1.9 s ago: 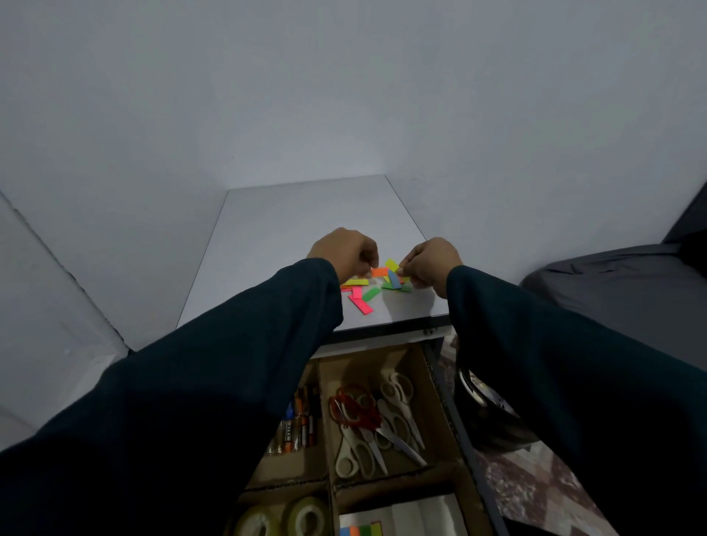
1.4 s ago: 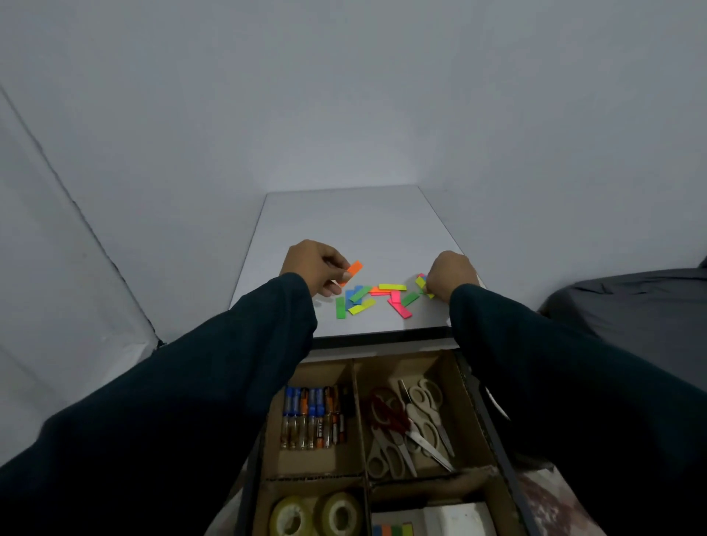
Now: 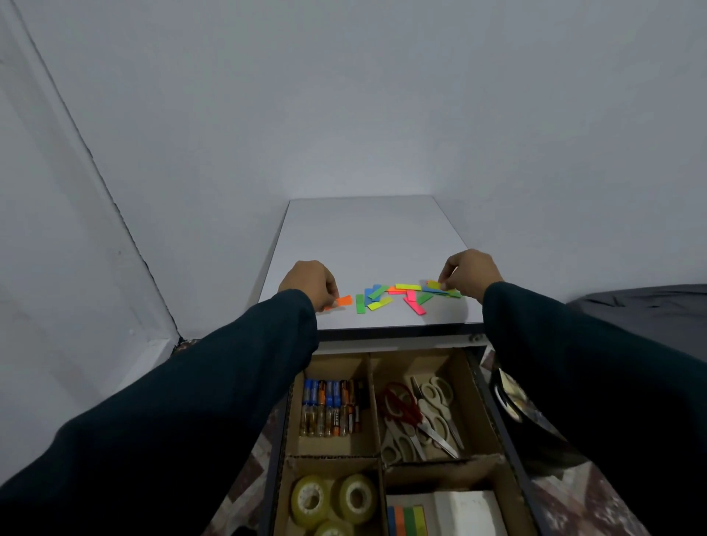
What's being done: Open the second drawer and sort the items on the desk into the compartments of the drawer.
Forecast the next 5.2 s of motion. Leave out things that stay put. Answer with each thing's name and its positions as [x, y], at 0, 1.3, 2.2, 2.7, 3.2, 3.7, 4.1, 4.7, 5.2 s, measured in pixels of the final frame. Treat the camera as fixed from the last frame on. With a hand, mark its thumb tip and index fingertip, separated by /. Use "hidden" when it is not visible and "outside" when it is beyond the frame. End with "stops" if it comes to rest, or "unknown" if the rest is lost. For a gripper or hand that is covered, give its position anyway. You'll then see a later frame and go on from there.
orange sticky note strip: [342, 301] [341, 310] [369, 363] [378, 431] [376, 455] [383, 463] [390, 460] [416, 479] [442, 510]
yellow sticky note strip: [434, 285] [444, 294] [446, 352] [446, 504] [432, 524] stops
left hand: [333, 299]/[334, 296] [334, 301]/[332, 299] [357, 360]/[357, 354] [365, 440]/[369, 445] [366, 466]/[369, 468] [374, 476]/[378, 475] [385, 475]/[384, 468] [398, 467]/[397, 472] [363, 482]/[363, 446]
right hand: [446, 283]/[444, 280] [447, 290]/[446, 286] [450, 343]/[450, 339] [453, 493]/[450, 483] [446, 502]/[450, 513] [440, 511]/[442, 501] [426, 486]/[428, 485] [421, 486]/[426, 479] [445, 512]/[448, 505]

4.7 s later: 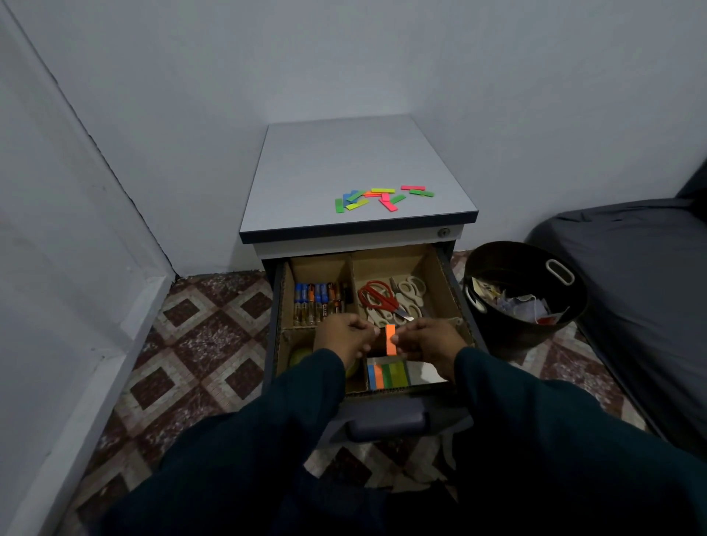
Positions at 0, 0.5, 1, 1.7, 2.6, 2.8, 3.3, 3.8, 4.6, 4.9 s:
orange sticky note strip: [391, 339] [414, 369] stops
pink sticky note strip: [388, 204] [388, 204] [388, 204] [388, 204] [388, 204] [388, 204] [384, 203] [398, 199] [426, 185] [422, 186]
yellow sticky note strips: [357, 204] [357, 204] [357, 204] [357, 204] [357, 204] [357, 204] [365, 200] [365, 210] [371, 207] [384, 213]
left hand: [375, 328]/[374, 330] [348, 343]/[346, 319] [348, 348]/[347, 328] [348, 350]/[348, 333] [357, 245]/[358, 235] [350, 210]/[349, 208] [358, 201]/[352, 199] [349, 202]/[352, 199] [350, 206]/[358, 203] [371, 206]/[370, 205]
right hand: [393, 341]/[397, 334] [416, 366]/[418, 363] [412, 371]/[416, 364] [415, 366]/[415, 361] [414, 241]/[412, 241] [405, 206]/[404, 208] [386, 203]/[394, 196] [405, 190]/[405, 195] [438, 183]/[431, 183] [426, 194]/[429, 188]

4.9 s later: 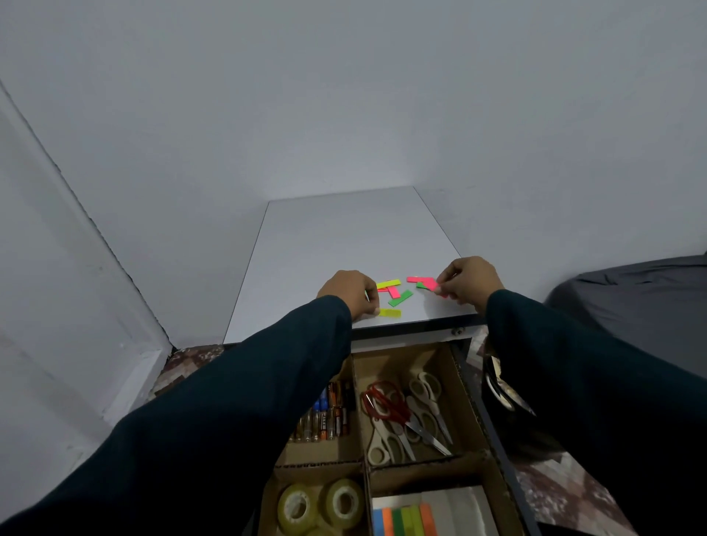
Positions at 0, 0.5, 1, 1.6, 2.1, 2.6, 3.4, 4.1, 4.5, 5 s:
pink sticky note strip: [431, 284] [431, 283] [432, 284] [432, 289] [432, 369] [444, 504] [440, 512] [438, 521] stops
yellow sticky note strips: [389, 313] [394, 283] [396, 286] [385, 304] [383, 385] [375, 456] [387, 477] [401, 459] [409, 464] [447, 505]
left hand: [374, 306]/[372, 302] [384, 283]/[384, 275] [377, 279]/[385, 277] [362, 298]/[372, 299] [365, 392]/[370, 392] [360, 462]/[366, 461] [374, 487]/[376, 482] [397, 479]/[395, 470] [409, 482]/[406, 473] [364, 472]/[366, 459]
right hand: [436, 291]/[438, 286] [431, 291]/[438, 285] [433, 293]/[439, 287] [434, 298]/[437, 292] [437, 372]/[441, 366] [454, 495]/[452, 495] [451, 496]/[450, 490] [411, 457]/[412, 453] [416, 458]/[418, 454] [455, 484]/[450, 491]

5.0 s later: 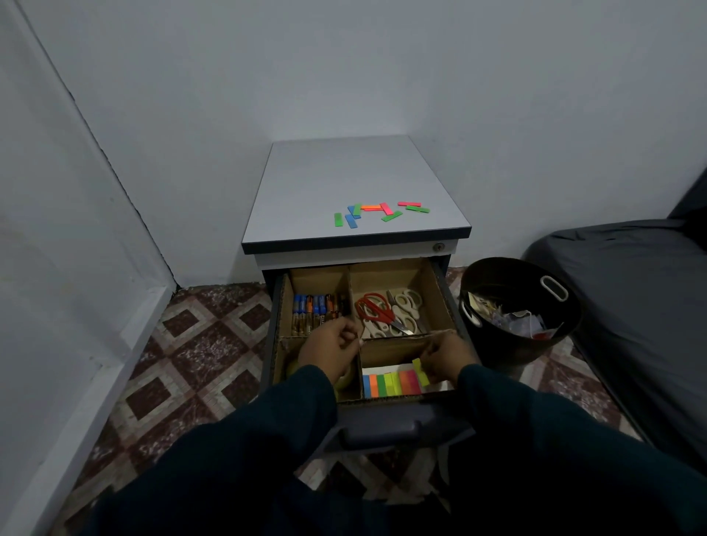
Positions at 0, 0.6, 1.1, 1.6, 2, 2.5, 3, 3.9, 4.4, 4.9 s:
green sticky note strip: [338, 219] [338, 219] [338, 219] [338, 219] [338, 219] [338, 222] [346, 234] stops
green sticky note strip: [392, 216] [392, 216] [392, 216] [392, 216] [392, 216] [387, 219] [391, 234] [387, 212] stops
left hand: [357, 339]/[358, 331] [351, 359]/[352, 344] [353, 360]/[354, 345] [362, 295]/[363, 292] [335, 222]/[342, 218] [342, 235]/[341, 221] [342, 224]/[349, 221] [343, 219]/[347, 216] [339, 221]/[342, 219] [337, 221]/[340, 218]
right hand: [427, 357]/[423, 360] [428, 366]/[426, 368] [429, 367]/[427, 367] [418, 299]/[417, 300] [393, 230]/[392, 230] [401, 218]/[390, 213] [394, 231]/[394, 226] [388, 197]/[373, 200] [392, 203]/[387, 202] [398, 206]/[392, 205]

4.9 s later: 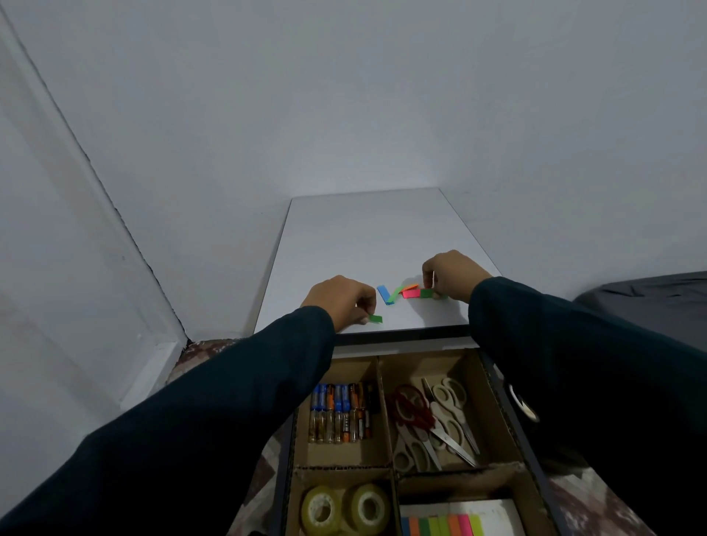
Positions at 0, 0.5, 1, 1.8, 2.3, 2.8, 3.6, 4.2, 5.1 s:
green sticky note strip: [374, 318] [375, 316] [379, 309] [370, 320] [380, 343] [393, 441] [393, 472] [407, 482] [447, 478]
green sticky note strip: [426, 293] [428, 294] [427, 298] [427, 312] [437, 331] [483, 442] [490, 524] [488, 530] [488, 535]
left hand: [366, 310]/[369, 306] [362, 312]/[366, 305] [365, 301]/[372, 299] [356, 316]/[365, 309] [357, 335]/[372, 341] [377, 440]/[385, 451] [383, 472]/[389, 472] [400, 484]/[403, 488] [446, 486]/[438, 482]
right hand: [437, 287]/[429, 283] [443, 284]/[433, 283] [439, 288]/[430, 286] [433, 299]/[430, 299] [443, 321]/[442, 319] [486, 428]/[487, 426] [512, 501]/[505, 499] [507, 513]/[502, 508] [455, 485]/[462, 485]

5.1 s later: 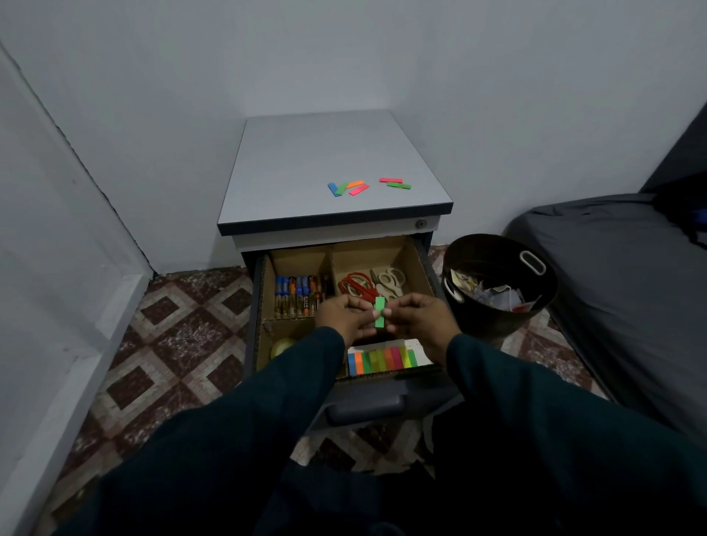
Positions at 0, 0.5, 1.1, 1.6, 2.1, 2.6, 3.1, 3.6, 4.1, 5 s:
green sticky note strip: [380, 312] [414, 342] [420, 356] [418, 359] [419, 360] [419, 360] [419, 360] [419, 360] [419, 360] hidden
green sticky note strip: [341, 188] [341, 188] [341, 188] [341, 188] [341, 188] [341, 188] [341, 188] [336, 189] [330, 191] [322, 201]
left hand: [378, 312]/[371, 308] [354, 317]/[351, 297] [343, 330]/[339, 309] [343, 331]/[339, 310] [343, 331]/[339, 312] [353, 298]/[347, 283] [337, 199]/[334, 198] [332, 185]/[331, 187] [316, 189]/[315, 193] [311, 200]/[308, 196]
right hand: [384, 311]/[388, 308] [421, 323]/[418, 330] [429, 329]/[433, 318] [427, 333]/[434, 318] [427, 332]/[430, 321] [423, 290]/[419, 292] [383, 199]/[374, 198] [368, 196]/[356, 189] [368, 193]/[361, 192] [372, 185]/[365, 192]

